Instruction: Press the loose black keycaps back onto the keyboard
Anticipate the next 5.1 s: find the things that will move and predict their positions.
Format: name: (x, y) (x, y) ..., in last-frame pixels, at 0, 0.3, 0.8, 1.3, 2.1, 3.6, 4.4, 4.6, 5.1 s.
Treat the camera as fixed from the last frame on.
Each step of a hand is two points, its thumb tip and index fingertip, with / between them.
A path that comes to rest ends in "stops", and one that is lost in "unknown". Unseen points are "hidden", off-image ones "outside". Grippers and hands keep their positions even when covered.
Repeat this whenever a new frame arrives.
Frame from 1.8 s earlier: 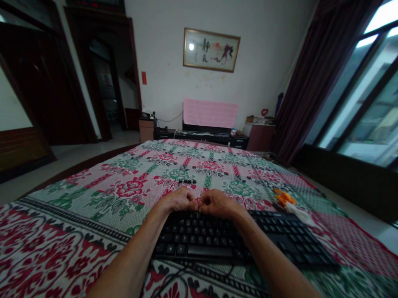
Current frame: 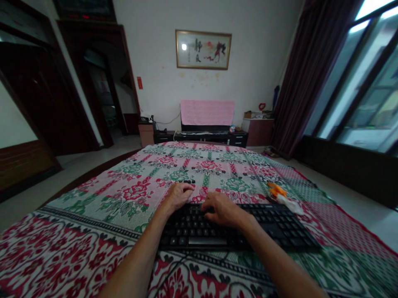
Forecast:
small black keycap: hidden (203, 193) (203, 198) (203, 203) (205, 202) (202, 197) stops
left hand: (191, 192)/(194, 191) (196, 190)/(198, 188) (193, 192)/(195, 191) (191, 194)/(195, 192) (199, 206)/(192, 213) (196, 195)/(192, 201) stops
right hand: (209, 215)/(204, 213) (206, 197)/(201, 196) (208, 199)/(203, 200) (209, 205)/(206, 206) (210, 202)/(206, 203) (209, 199)/(206, 199) stops

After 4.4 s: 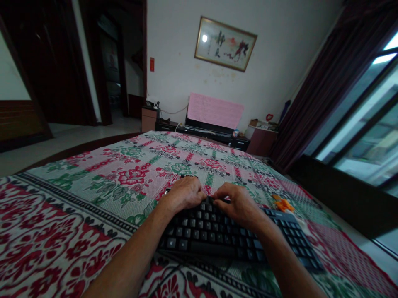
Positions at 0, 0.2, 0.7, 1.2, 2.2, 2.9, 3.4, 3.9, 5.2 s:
small black keycap: (210, 199) (210, 199) (211, 199) (210, 199) (210, 201) (210, 201) hidden hidden (198, 185)
left hand: (204, 195)/(197, 200) (205, 195)/(197, 200) (204, 195)/(198, 200) (205, 196)/(198, 201) (205, 196)/(198, 202) (205, 198)/(198, 202) (209, 205)/(197, 206) (209, 203)/(197, 206) (192, 185)/(197, 182)
right hand: (219, 201)/(214, 200) (219, 201)/(214, 201) (220, 201)/(214, 201) (217, 201)/(216, 205) (218, 202)/(214, 203) (217, 203)/(213, 203) (217, 206)/(213, 205) (219, 198)/(215, 206) (202, 184)/(196, 185)

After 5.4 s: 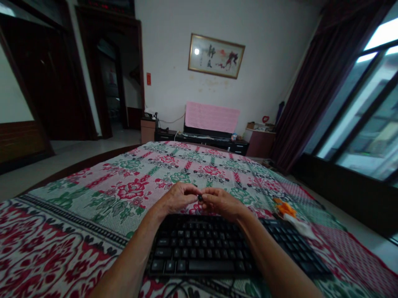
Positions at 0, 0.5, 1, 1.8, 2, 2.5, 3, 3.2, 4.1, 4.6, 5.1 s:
small black keycap: (200, 198) (203, 197) (202, 203) (198, 214) (199, 214) (200, 215) hidden hidden hidden hidden (205, 215)
left hand: (197, 198)/(202, 196) (202, 198)/(203, 197) (190, 220)/(188, 222) (193, 215)/(190, 217) (194, 215)/(190, 216) (195, 215)/(191, 216) (201, 215)/(192, 215) (202, 216)/(193, 216) (202, 215)/(194, 216) (202, 215)/(194, 217) (198, 216)/(196, 218)
right hand: (205, 196)/(201, 197) (205, 200)/(202, 197) (209, 209)/(210, 212) (205, 216)/(205, 217) (206, 215)/(206, 217) (206, 216)/(206, 217) (208, 216)/(207, 215) stops

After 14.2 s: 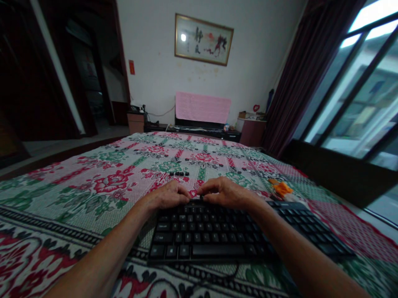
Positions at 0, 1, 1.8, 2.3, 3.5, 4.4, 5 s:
small black keycap: (201, 197) (204, 195) (203, 192) (206, 185) (212, 187) (202, 196) hidden
right hand: (210, 199)/(198, 198) (211, 196)/(200, 197) (208, 198)/(201, 194) (212, 189)/(205, 187) (218, 190)/(215, 192) (209, 199)/(205, 201) (210, 201)/(206, 204)

